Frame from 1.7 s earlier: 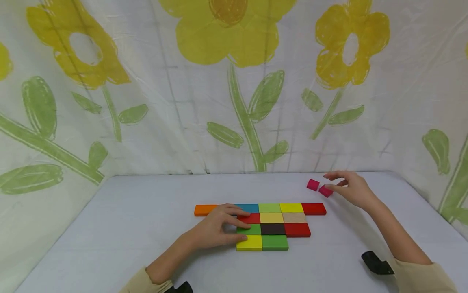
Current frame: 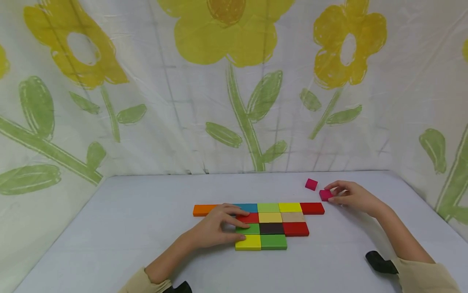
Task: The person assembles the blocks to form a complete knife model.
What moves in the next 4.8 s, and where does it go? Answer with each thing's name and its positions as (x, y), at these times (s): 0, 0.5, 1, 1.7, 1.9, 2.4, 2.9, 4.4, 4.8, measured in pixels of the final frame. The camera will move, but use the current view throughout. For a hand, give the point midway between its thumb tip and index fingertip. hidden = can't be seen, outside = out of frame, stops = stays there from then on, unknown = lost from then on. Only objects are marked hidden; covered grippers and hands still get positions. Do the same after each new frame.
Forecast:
small magenta square block: (325, 195) (325, 196) (316, 197) (313, 200) (313, 204) (312, 210) (311, 215) stops
right hand: (326, 196) (325, 197) (315, 199) (312, 203) (313, 207) (311, 212) (310, 216) stops

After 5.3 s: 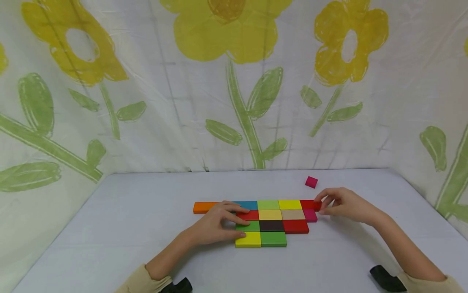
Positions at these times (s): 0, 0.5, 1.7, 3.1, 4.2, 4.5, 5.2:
small magenta square block: (312, 182) (312, 182) (311, 182) (311, 185) (311, 204) (307, 213) (295, 231)
right hand: (315, 209) (321, 204) (313, 183) (313, 186) (312, 207) (308, 215) (296, 234)

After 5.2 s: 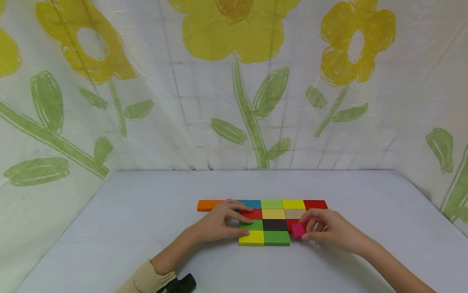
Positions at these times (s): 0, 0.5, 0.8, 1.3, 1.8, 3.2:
right hand: (300, 233) (298, 239) (298, 240) (297, 239) (293, 239) (289, 241)

